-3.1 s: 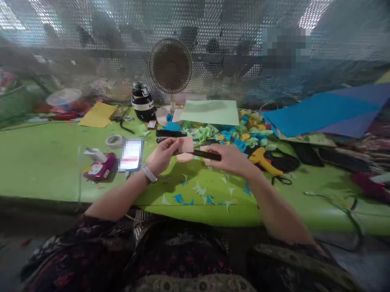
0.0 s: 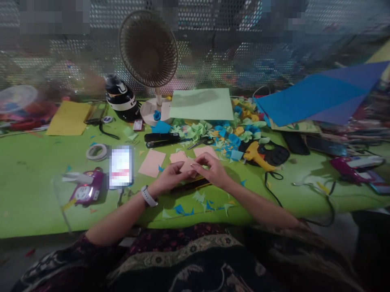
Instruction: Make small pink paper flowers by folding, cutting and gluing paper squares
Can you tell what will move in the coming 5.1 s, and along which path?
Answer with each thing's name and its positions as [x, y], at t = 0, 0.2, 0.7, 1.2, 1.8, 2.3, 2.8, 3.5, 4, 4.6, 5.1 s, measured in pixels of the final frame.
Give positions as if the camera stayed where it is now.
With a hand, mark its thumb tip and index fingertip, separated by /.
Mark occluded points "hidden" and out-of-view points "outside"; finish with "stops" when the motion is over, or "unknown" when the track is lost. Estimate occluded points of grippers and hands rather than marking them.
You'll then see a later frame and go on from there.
black and yellow utility knife: [195, 184] [195, 184] [195, 184] [195, 184] [195, 184] [195, 184] [195, 184] [195, 184] [201, 184] [212, 155] [209, 159]
pink paper square: [188, 166] [190, 168] [191, 167] [189, 169] [192, 169] [190, 167] [194, 163] [181, 156] [177, 155] [176, 154] [180, 156]
left hand: [195, 172]/[194, 173] [195, 172]/[193, 171] [195, 172]/[193, 171] [195, 172]/[193, 171] [192, 167]/[186, 170] [192, 173]/[190, 165] [186, 164]/[185, 160] [176, 152]/[172, 158] [171, 148]/[167, 153] [171, 148]/[167, 152] [174, 151]/[173, 155]
right hand: [191, 167]/[195, 165] [191, 166]/[195, 165] [190, 166]/[192, 160] [192, 166]/[186, 161] [193, 163]/[197, 166] [190, 170]/[199, 171] [195, 164]/[201, 168] [197, 173]/[199, 171] [204, 186]/[199, 184] [216, 160]/[208, 151] [214, 161]/[203, 153]

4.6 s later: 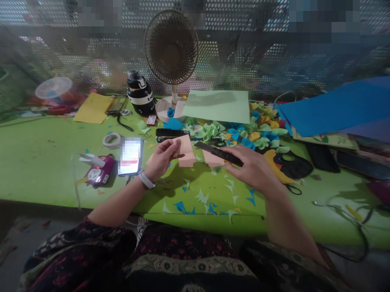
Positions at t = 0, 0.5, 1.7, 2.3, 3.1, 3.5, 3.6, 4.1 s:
black and yellow utility knife: [222, 155] [218, 158] [210, 165] [203, 188] [202, 196] [209, 194] stops
pink paper square: [185, 146] [188, 149] [190, 153] [187, 157] [186, 155] stops
left hand: [180, 141]/[176, 147] [182, 145]/[181, 150] [185, 148]/[184, 153] [186, 151]/[181, 158] [188, 163]/[184, 153] [187, 156]/[183, 145] [187, 156]/[184, 145] [185, 156]/[186, 149]
right hand: [225, 161]/[218, 150] [223, 162]/[213, 152] [215, 168]/[206, 159] [207, 189]/[198, 187] [206, 200]/[197, 196] [210, 167]/[206, 159] [215, 163]/[211, 157] [219, 163]/[215, 159]

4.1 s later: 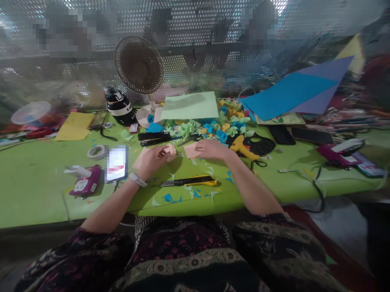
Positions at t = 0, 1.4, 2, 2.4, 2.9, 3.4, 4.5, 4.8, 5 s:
pink paper piece: [193, 150] [174, 149] [166, 152] [165, 153] [166, 153] [167, 153] stops
left hand: [168, 153]/[169, 148] [170, 151]/[177, 153] [177, 158]/[183, 156] [176, 157]/[183, 157] [177, 158]/[184, 157] [177, 157]/[184, 158] [178, 155]/[180, 161] [177, 155]/[179, 161] [180, 162]/[180, 163]
right hand: [200, 155]/[196, 152] [181, 155]/[181, 157] [179, 154]/[183, 158] [180, 155]/[184, 159] [179, 155]/[185, 156] [179, 154]/[186, 155] [176, 158]/[180, 161] [178, 158]/[185, 161] [178, 161]/[185, 163]

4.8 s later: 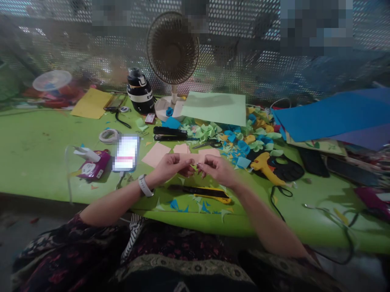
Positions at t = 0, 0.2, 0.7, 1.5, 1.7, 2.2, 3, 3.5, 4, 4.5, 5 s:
pink paper piece: [193, 159] [190, 162] [195, 157] [197, 157] [189, 151] [182, 152] [183, 153] [183, 152] [184, 154] [190, 151] [193, 159]
pink paper rectangle: hidden hidden hidden hidden [210, 157] [190, 175] [188, 178] stops
left hand: [194, 161]/[193, 166] [195, 169]/[194, 169] [192, 165]/[186, 168] [193, 161]/[187, 165] [190, 158]/[186, 161] [182, 155]/[178, 153] [185, 153]/[182, 153] [181, 153]/[181, 149] [180, 150]/[182, 150] [188, 154]/[191, 152] [192, 166]/[197, 156]
right hand: [195, 166]/[200, 169] [194, 168]/[200, 172] [202, 163]/[206, 167] [201, 166]/[205, 169] [209, 156]/[210, 159] [191, 172]/[198, 175] [194, 170]/[198, 172] [194, 171]/[198, 172] [197, 161]/[198, 163] [195, 158]/[190, 153] [203, 161]/[196, 159]

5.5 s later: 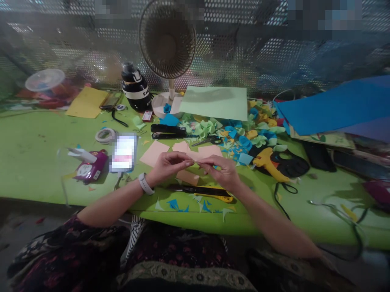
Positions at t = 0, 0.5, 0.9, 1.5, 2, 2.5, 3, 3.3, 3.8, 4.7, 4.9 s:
left hand: [192, 164]/[191, 162] [192, 163]/[188, 151] [193, 163]/[189, 150] [193, 162]/[190, 149] [191, 161]/[189, 151] [192, 162]/[190, 153] [194, 166]/[191, 157] [194, 170]/[191, 159] [192, 166]/[188, 156] [189, 167]/[189, 154] [192, 171]/[192, 157]
right hand: [200, 165]/[196, 165] [198, 161]/[203, 161] [197, 163]/[201, 159] [197, 162]/[199, 155] [196, 163]/[196, 154] [193, 166]/[194, 152] [195, 165]/[193, 155] [195, 167]/[191, 158] [199, 166]/[197, 159] [200, 161]/[203, 164] [193, 169]/[199, 171]

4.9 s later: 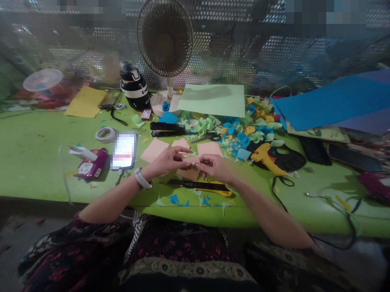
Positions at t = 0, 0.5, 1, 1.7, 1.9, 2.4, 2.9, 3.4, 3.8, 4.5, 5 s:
pink paper piece: [192, 161] [201, 150] [190, 164] [192, 160] [192, 160] [194, 159] [194, 157] [195, 158] stops
left hand: [191, 167]/[192, 153] [189, 157]/[189, 152] [192, 154]/[188, 163] [193, 162]/[194, 162] [194, 162]/[197, 161] [194, 161]/[197, 160] [193, 159]/[197, 158] [194, 161]/[200, 159] [194, 161]/[200, 159] [194, 161]/[200, 160] [195, 162]/[198, 163]
right hand: [192, 165]/[199, 167] [201, 153]/[205, 160] [198, 164]/[188, 160] [195, 164]/[194, 163] [195, 161]/[197, 163] [196, 163]/[196, 162] [195, 160]/[198, 162] [196, 159]/[200, 163] [196, 160]/[200, 164] [196, 160]/[199, 164] [201, 154]/[202, 158]

